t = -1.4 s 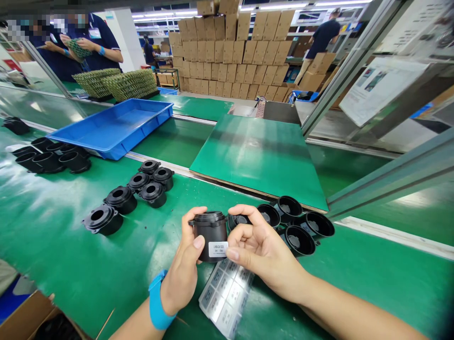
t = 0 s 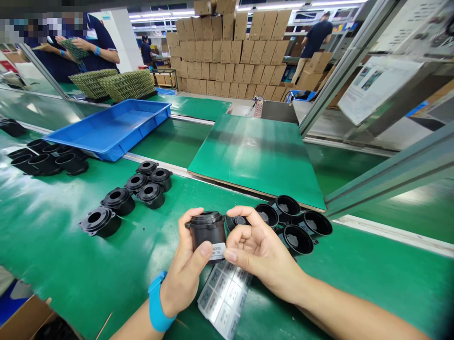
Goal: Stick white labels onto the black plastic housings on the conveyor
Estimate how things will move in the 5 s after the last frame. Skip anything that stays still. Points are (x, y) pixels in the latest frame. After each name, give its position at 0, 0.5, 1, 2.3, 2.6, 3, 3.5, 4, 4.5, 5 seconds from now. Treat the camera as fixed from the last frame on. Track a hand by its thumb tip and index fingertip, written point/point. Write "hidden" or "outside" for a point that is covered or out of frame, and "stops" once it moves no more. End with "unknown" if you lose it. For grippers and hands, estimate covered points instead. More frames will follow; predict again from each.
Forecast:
black plastic housing: (208, 234) (209, 238) (212, 229) (251, 203) stops
sheet of white labels: (223, 297) (223, 297) (223, 297) (227, 308) (224, 297) (219, 295) (212, 299) (212, 297) (206, 294) (203, 302)
small white label: (216, 251) (214, 253) (211, 240) hidden hidden hidden hidden hidden hidden hidden
right hand: (222, 252)/(228, 217) (213, 262)/(216, 214) (221, 241)/(216, 205) (230, 322)/(210, 265) (221, 290)/(215, 258) (213, 270)/(212, 259) (211, 273)/(210, 269) (213, 268)/(216, 269) (225, 273)/(220, 265) (214, 266)/(201, 261)

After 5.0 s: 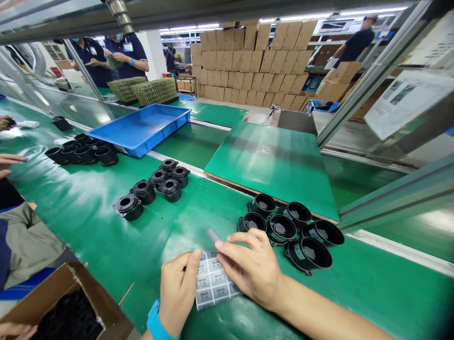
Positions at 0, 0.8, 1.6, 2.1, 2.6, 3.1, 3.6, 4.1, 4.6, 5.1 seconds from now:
black plastic housing: (128, 207) (128, 207) (126, 209) (189, 211) (217, 218) (231, 226) (220, 219) stops
sheet of white labels: (214, 280) (220, 278) (229, 273) stops
small white label: hidden (207, 268) (219, 249) (246, 225) (250, 217) (255, 210) (259, 204) (243, 217) (228, 233) (228, 234)
small white label: hidden (202, 236) (223, 218) (256, 197) (254, 180) (240, 186) (268, 178) (248, 184) hidden hidden
small white label: (214, 236) (203, 223) (229, 209) (266, 188) (263, 170) (247, 171) (287, 162) (256, 178) (241, 193) (241, 198)
left hand: (199, 250)/(195, 281) (228, 284)/(219, 271) (137, 211)/(125, 199) (174, 196)/(190, 202) (202, 204)/(224, 220) (216, 216)/(224, 213) (209, 210)/(229, 221) (213, 217)/(212, 206) (212, 219)/(208, 208) (212, 222)/(208, 210)
right hand: (225, 253)/(215, 245) (216, 255)/(206, 231) (228, 242)/(235, 215) (258, 221)/(275, 195) (239, 230)/(272, 179) (234, 245)/(253, 187) (269, 202)/(293, 171) (251, 210)/(262, 183) (236, 231)/(249, 198) (237, 231)/(250, 202)

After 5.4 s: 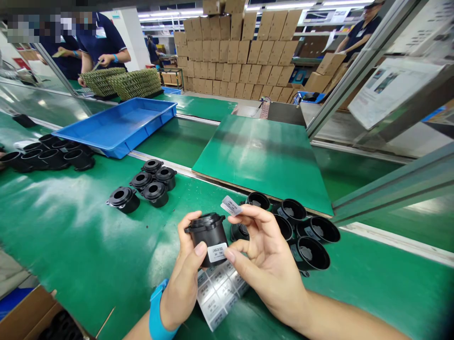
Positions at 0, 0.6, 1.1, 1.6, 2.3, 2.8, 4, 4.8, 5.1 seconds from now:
black plastic housing: (209, 240) (209, 239) (209, 239) (210, 241) (204, 203) (237, 208) stops
black plastic housing: (156, 194) (156, 194) (156, 194) (156, 194) (156, 194) hidden (203, 231) (213, 220) (211, 221)
small white label: hidden hidden hidden (239, 193) (302, 163) (282, 169) (221, 192) (258, 195) (256, 203)
small white label: (231, 206) (230, 207) (228, 207) (250, 190) (329, 160) (304, 164) (229, 186) (271, 176) (263, 187)
left hand: (199, 236)/(196, 216) (199, 236)/(197, 215) (207, 241)/(198, 215) (196, 240)/(190, 218) (207, 210)/(195, 190) (194, 194)/(183, 183) (186, 204)/(203, 210) (204, 209)/(213, 209) (198, 212)/(206, 205)
right hand: (227, 247)/(242, 211) (226, 248)/(240, 212) (224, 247)/(237, 212) (227, 257)/(253, 204) (290, 205)/(332, 173) (280, 209)/(309, 174) (216, 267)/(236, 195) (262, 208)/(277, 184) (262, 205)/(272, 189)

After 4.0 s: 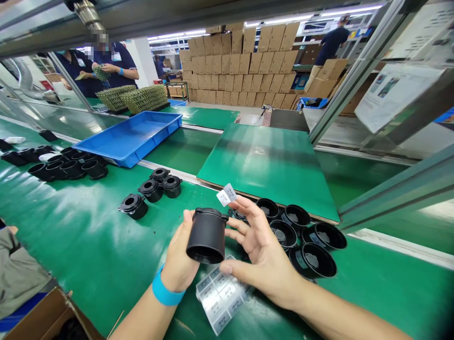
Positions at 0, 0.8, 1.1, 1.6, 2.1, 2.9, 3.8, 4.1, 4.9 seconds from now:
black plastic housing: (207, 235) (218, 224) (215, 224) (214, 230) (215, 232) (214, 231) (212, 230) (214, 235) (211, 215)
small white label: (223, 197) (257, 200) (255, 208) (229, 235) (222, 245) (221, 246) (220, 247) (209, 249) hidden
small white label: (230, 193) (267, 183) (261, 193) (237, 196) (230, 203) (228, 205) (241, 190) (237, 192) (257, 180)
left hand: (191, 210)/(207, 215) (207, 214)/(217, 215) (202, 217)/(211, 211) (208, 221)/(209, 208) (207, 224)/(209, 209) (206, 229)/(211, 210) (210, 232)/(206, 208) (221, 241)/(211, 212) (210, 222)/(198, 196)
right hand: (219, 268)/(236, 201) (260, 212)/(274, 190) (260, 210)/(269, 195) (236, 235)/(244, 201) (228, 245)/(237, 208) (229, 247)/(236, 211) (223, 265)/(247, 199) (219, 256)/(241, 200) (237, 233)/(261, 188)

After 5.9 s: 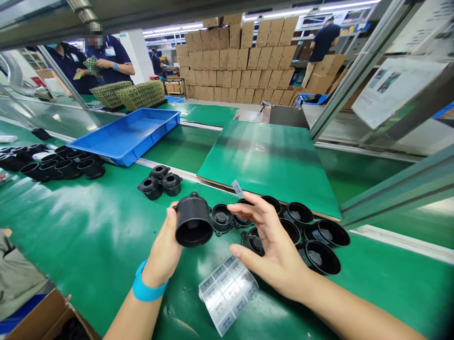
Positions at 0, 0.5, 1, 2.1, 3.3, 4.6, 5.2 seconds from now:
black plastic housing: (167, 215) (213, 232) (243, 246) (215, 228) (218, 232) (214, 233) (218, 232)
small white label: (237, 189) (232, 192) (241, 191) (231, 236) (225, 245) (218, 247) (219, 247)
right hand: (231, 245)/(244, 194) (225, 256)/(240, 198) (232, 236)/(245, 199) (239, 230)/(241, 206) (232, 243)/(238, 220) (225, 270)/(234, 207) (222, 248)/(228, 208)

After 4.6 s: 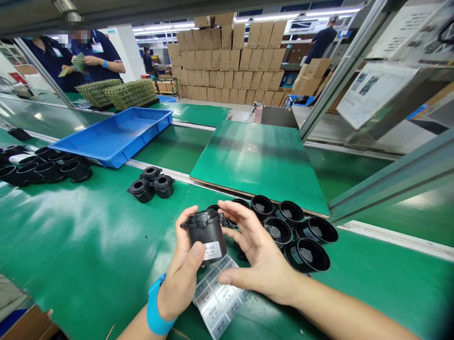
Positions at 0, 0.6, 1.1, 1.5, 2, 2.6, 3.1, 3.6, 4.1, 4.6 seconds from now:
black plastic housing: (206, 236) (212, 235) (214, 234) (170, 202) (221, 196) stops
sheet of white labels: (221, 297) (221, 297) (221, 297) (221, 297) (221, 297) (218, 314) (217, 324) (213, 325) (207, 331) (203, 334)
small white label: hidden hidden hidden hidden hidden hidden hidden (221, 273) (217, 277) (194, 256)
small white label: hidden hidden hidden hidden hidden hidden hidden (203, 280) (199, 276) (190, 271)
left hand: (198, 235)/(193, 210) (206, 236)/(208, 215) (187, 233)/(203, 209) (178, 212)/(156, 198) (203, 193)/(202, 185) (222, 309)/(210, 273) (200, 284)/(203, 282) (196, 286)/(198, 300) (194, 281)/(199, 288) (184, 274)/(184, 307)
right hand: (218, 275)/(226, 209) (215, 251)/(221, 210) (215, 251)/(226, 208) (231, 233)/(249, 191) (245, 223)/(247, 206) (219, 303)/(209, 268) (211, 283)/(211, 280) (212, 282)/(214, 279) (219, 279)/(209, 266) (208, 280)/(194, 267)

